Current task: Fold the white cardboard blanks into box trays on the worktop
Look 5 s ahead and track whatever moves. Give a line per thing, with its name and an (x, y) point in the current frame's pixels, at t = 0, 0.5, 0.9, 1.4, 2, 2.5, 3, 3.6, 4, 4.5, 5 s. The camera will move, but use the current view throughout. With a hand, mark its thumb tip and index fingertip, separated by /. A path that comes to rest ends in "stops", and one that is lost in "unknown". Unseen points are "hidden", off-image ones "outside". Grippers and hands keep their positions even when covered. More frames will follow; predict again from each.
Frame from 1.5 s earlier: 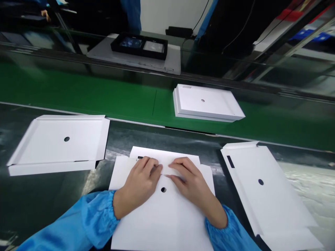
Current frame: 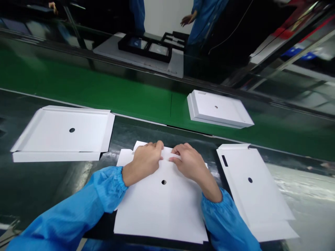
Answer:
white cardboard box blank with round hole: (164, 186) (164, 187) (163, 186) (164, 186) (164, 187) (164, 187) (163, 187) (164, 187) (157, 188) (160, 186) (163, 188)
left hand: (158, 156)/(159, 149) (158, 156)/(160, 151) (159, 156)/(159, 150) (159, 156)/(160, 152) (158, 156)/(159, 153) (158, 156)/(159, 153) (159, 155)/(160, 152) (140, 148)/(142, 152) (144, 147)/(146, 149) (140, 148)/(142, 150) (141, 150)/(140, 150)
right hand: (171, 158)/(173, 157) (175, 158)/(178, 161) (178, 159)/(182, 160) (180, 158)/(184, 161) (189, 158)/(195, 163) (188, 157)/(195, 160) (185, 161)/(189, 162) (184, 161)/(185, 158) (172, 153)/(168, 155) (166, 156)/(165, 156) (161, 157)/(161, 157)

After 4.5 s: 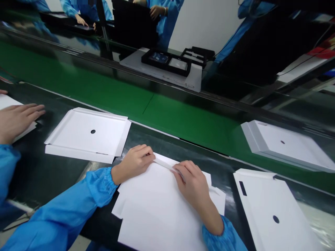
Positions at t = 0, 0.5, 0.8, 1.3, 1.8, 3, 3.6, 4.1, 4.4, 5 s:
left hand: (152, 157)/(153, 159) (151, 159)/(150, 159) (150, 158)/(147, 153) (153, 162)/(160, 156) (152, 162)/(161, 155) (160, 167)/(160, 168) (160, 164)/(159, 165) stops
right hand: (176, 169)/(175, 169) (171, 169)/(171, 169) (171, 169)/(176, 167) (173, 171)/(174, 161) (173, 172)/(176, 162) (177, 173)/(175, 175) (185, 176)/(185, 180) (186, 176)/(184, 179) (194, 179)/(192, 183) (199, 181)/(196, 182)

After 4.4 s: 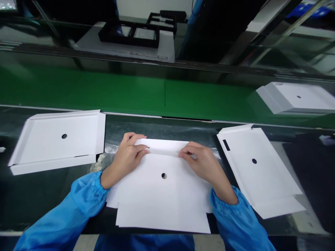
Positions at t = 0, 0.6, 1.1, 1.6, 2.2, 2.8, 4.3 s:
left hand: (147, 149)/(147, 150) (146, 149)/(146, 149) (146, 149)/(146, 149) (133, 144)/(132, 141) (134, 145)/(138, 141) (136, 147)/(137, 147) (131, 146)/(136, 145)
right hand: (181, 152)/(181, 156) (186, 152)/(184, 155) (186, 152)/(185, 156) (191, 145)/(188, 142) (185, 151)/(181, 146) (186, 151)/(185, 153) (195, 153)/(189, 150)

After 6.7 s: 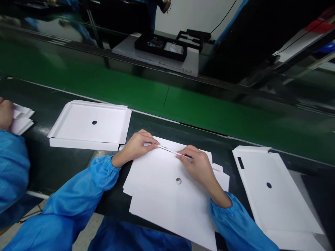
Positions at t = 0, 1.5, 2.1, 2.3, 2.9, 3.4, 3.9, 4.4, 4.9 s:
white cardboard box blank with round hole: (178, 185) (178, 184) (181, 191) (170, 202) (180, 173) (170, 196) (171, 192) (171, 203) (171, 203)
left hand: (158, 146)/(159, 145) (155, 151)/(155, 150) (153, 162)/(155, 159) (157, 178)/(165, 165) (164, 166)/(163, 154) (160, 156)/(154, 150) (164, 152)/(164, 145) (163, 155)/(168, 152) (173, 174)/(172, 154)
right hand: (178, 154)/(176, 155) (199, 157)/(199, 160) (212, 159)/(209, 159) (200, 161)/(196, 161) (209, 153)/(207, 147) (193, 164)/(191, 149) (192, 157)/(190, 154) (197, 167)/(186, 158) (183, 175)/(186, 158)

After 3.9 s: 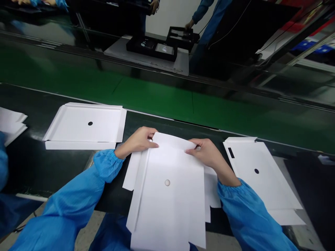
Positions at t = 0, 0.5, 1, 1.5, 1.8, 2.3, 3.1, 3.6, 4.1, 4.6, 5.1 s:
white cardboard box blank with round hole: (167, 184) (168, 193) (168, 194) (168, 191) (168, 189) (168, 188) (166, 186) (167, 187) (167, 186) (166, 193) (165, 190)
left hand: (159, 147)/(159, 140) (158, 150)/(163, 147) (169, 167)/(167, 148) (163, 156)/(169, 152) (164, 155)/(169, 152) (162, 152)/(167, 151) (162, 148)/(161, 141) (154, 147)/(154, 139) (158, 147)/(161, 141) (156, 156)/(159, 157) (160, 147)/(161, 149)
right hand: (186, 150)/(184, 148) (191, 159)/(180, 151) (178, 167)/(180, 151) (181, 161)/(178, 153) (179, 160)/(178, 152) (183, 156)/(177, 153) (178, 151)/(182, 145) (187, 152)/(184, 147) (184, 150)/(184, 147) (184, 160)/(181, 156) (181, 151)/(179, 153)

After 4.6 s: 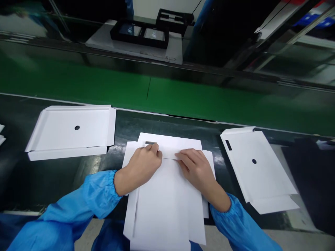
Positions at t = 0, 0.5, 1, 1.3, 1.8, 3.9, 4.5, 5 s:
white cardboard box blank with round hole: (163, 195) (162, 191) (164, 185) (164, 184) (165, 186) (168, 176) (174, 183) (175, 187)
left hand: (150, 157)/(154, 158) (155, 146)/(157, 149) (157, 144)/(159, 140) (156, 143)/(155, 141) (148, 142)/(145, 144) (139, 143)/(151, 144) (144, 150)/(148, 150) (163, 169)/(168, 158)
right hand: (180, 159)/(177, 156) (176, 149)/(175, 151) (175, 149)/(175, 143) (181, 146)/(178, 144) (186, 144)/(183, 144) (184, 149)/(173, 146) (188, 151)/(177, 152) (178, 169)/(175, 152)

